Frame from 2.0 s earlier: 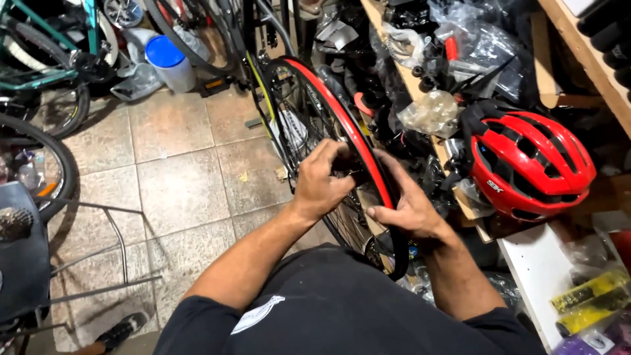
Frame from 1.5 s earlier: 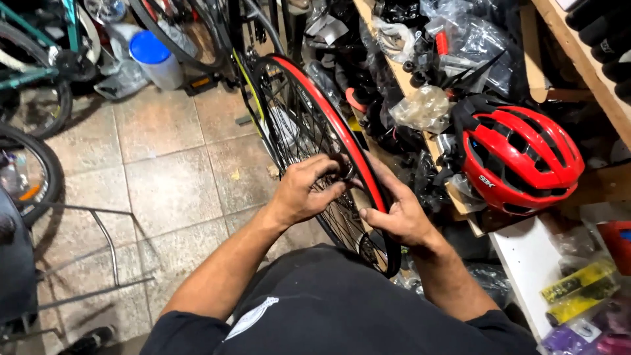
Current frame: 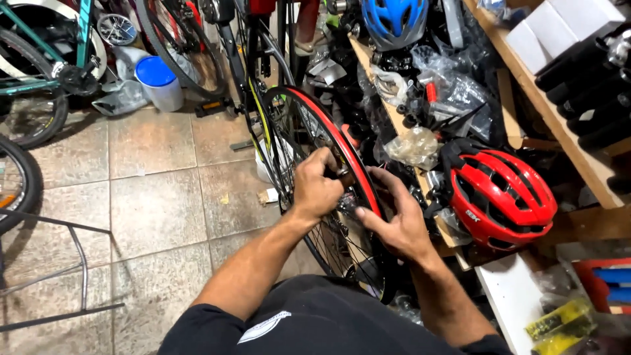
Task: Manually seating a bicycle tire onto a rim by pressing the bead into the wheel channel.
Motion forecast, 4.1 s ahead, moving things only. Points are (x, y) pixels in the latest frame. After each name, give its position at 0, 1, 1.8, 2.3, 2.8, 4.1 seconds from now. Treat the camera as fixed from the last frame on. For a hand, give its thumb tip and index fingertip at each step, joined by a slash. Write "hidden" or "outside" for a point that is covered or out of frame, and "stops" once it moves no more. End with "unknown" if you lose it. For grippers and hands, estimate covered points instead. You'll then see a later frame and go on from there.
black bicycle wheel with red rim tape: (330, 192) (333, 184) (320, 181) (313, 176) (318, 179) (323, 182)
small round metal spoke wrench: (337, 172) (332, 186) (340, 175) (350, 171) (344, 168) (324, 163)
left hand: (349, 179)/(335, 174) (340, 189)/(343, 185) (345, 186)/(341, 171) (348, 183)/(347, 170) (359, 168)/(346, 165) (334, 174)/(318, 158)
right hand: (355, 214)/(371, 171) (359, 227)/(365, 180) (349, 221)/(349, 184) (345, 211)/(344, 183) (351, 203)/(364, 157) (359, 184)/(356, 145)

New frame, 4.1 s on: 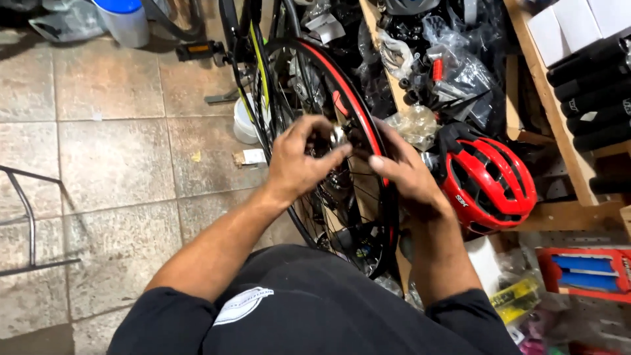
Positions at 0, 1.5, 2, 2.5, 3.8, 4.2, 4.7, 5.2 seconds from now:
small round metal spoke wrench: (337, 137) (344, 153) (342, 159) (341, 132) (336, 157) (343, 160) (347, 159) (342, 124)
left hand: (347, 150)/(330, 130) (350, 166)/(344, 150) (338, 166)/(344, 165) (346, 142)/(340, 123) (350, 166)/(336, 157) (352, 163)/(350, 160) (351, 168)/(349, 158) (344, 135)/(340, 118)
right hand: (374, 165)/(370, 121) (360, 203)/(372, 143) (362, 209)/(371, 159) (369, 227)/(378, 184) (358, 191)/(378, 146) (361, 197)/(376, 140) (361, 204)/(373, 149) (363, 214)/(373, 171)

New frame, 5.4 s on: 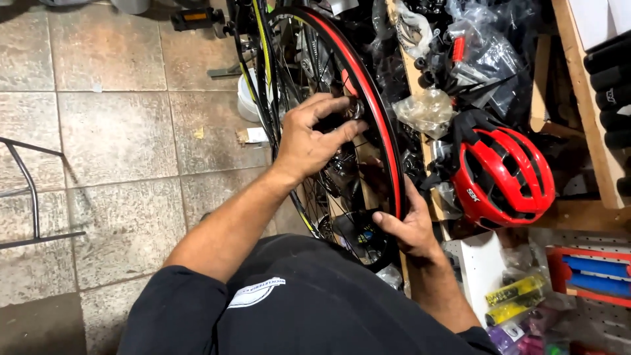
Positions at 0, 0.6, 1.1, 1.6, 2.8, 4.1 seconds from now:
small round metal spoke wrench: (352, 110) (366, 130) (355, 165) (347, 155) (358, 119) (361, 157)
left hand: (357, 126)/(350, 104) (363, 151)/(364, 120) (361, 176)/(356, 174) (355, 164)/(363, 152) (370, 142)/(356, 115) (366, 179)/(359, 166)
right hand: (368, 213)/(382, 169) (377, 209)/(387, 167) (365, 192)/(390, 144) (366, 197)/(387, 150) (376, 210)/(385, 177) (366, 185)/(376, 116)

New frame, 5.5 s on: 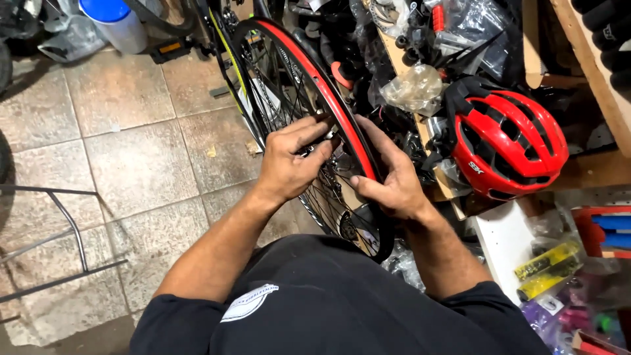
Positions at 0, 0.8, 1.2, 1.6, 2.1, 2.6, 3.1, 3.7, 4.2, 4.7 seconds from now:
black bicycle wheel with red rim tape: (314, 139) (314, 139) (315, 147) (323, 151) (343, 156) (326, 153) (304, 149) (319, 164) (331, 172) (330, 171)
small round metal spoke wrench: (328, 135) (333, 135) (326, 136) (319, 141) (327, 165) (330, 173) (311, 135) (343, 149) (344, 161) (344, 160)
left hand: (325, 140)/(330, 130) (334, 144)/(328, 123) (332, 149)/(323, 138) (322, 147)/(323, 130) (335, 173)/(332, 167) (339, 187)/(326, 175) (323, 151)/(304, 124) (357, 157)/(338, 143) (358, 159)/(342, 148) (353, 169)/(340, 151)
right hand: (348, 184)/(356, 120) (344, 191)/(350, 126) (344, 180)/(363, 113) (347, 203)/(347, 132) (361, 218)/(356, 156) (363, 207)/(364, 156) (339, 179)/(340, 119) (350, 201)/(350, 145) (354, 189)/(358, 148) (353, 191)/(357, 149)

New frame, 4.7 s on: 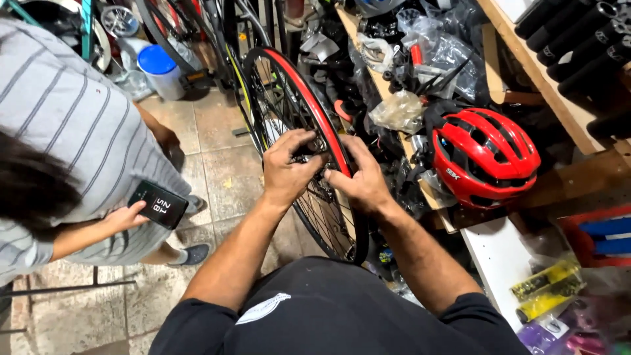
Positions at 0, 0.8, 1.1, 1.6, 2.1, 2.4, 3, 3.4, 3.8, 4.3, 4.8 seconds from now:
black bicycle wheel with red rim tape: (307, 158) (297, 148) (297, 149) (296, 152) (299, 153) (300, 153) (297, 149) (289, 148) (288, 145) (288, 142) (296, 145)
small round metal spoke wrench: (317, 145) (315, 142) (317, 143) (317, 140) (313, 136) (311, 131) (314, 137) (291, 125) (301, 105) (312, 119) (322, 127)
left hand: (324, 153)/(314, 138) (323, 148)/(314, 135) (315, 151)/(316, 138) (325, 148)/(317, 134) (317, 142)/(312, 128) (319, 133)/(321, 137) (310, 148)/(314, 146) (301, 135)/(287, 118) (307, 116)/(297, 100) (314, 121)/(318, 112) (318, 135)/(320, 137)
right hand: (327, 176)/(331, 140) (325, 170)/(330, 150) (324, 176)/(328, 158) (316, 174)/(328, 126) (324, 180)/(326, 122) (331, 170)/(331, 130) (344, 145)/(328, 132) (321, 167)/(317, 139) (328, 171)/(324, 143) (320, 161)/(327, 107) (329, 171)/(337, 128)

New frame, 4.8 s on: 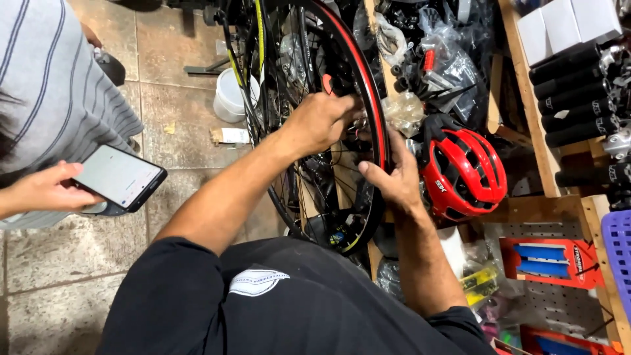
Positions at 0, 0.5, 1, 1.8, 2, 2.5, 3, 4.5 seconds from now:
small round metal spoke wrench: (356, 114) (344, 94) (352, 98) (348, 98) (351, 105) (353, 119) (343, 98) (354, 101)
left hand: (350, 122)/(350, 124) (349, 111)/(341, 85) (351, 111)/(353, 88) (355, 106)/(353, 100) (349, 113)/(349, 88) (342, 129)/(343, 128) (346, 113)/(346, 89) (348, 109)/(355, 93)
right hand: (358, 165)/(375, 121) (355, 129)/(353, 98) (358, 138)/(354, 114) (355, 139)/(358, 84) (352, 141)/(366, 77) (355, 159)/(370, 113) (358, 145)/(357, 104) (361, 153)/(373, 93)

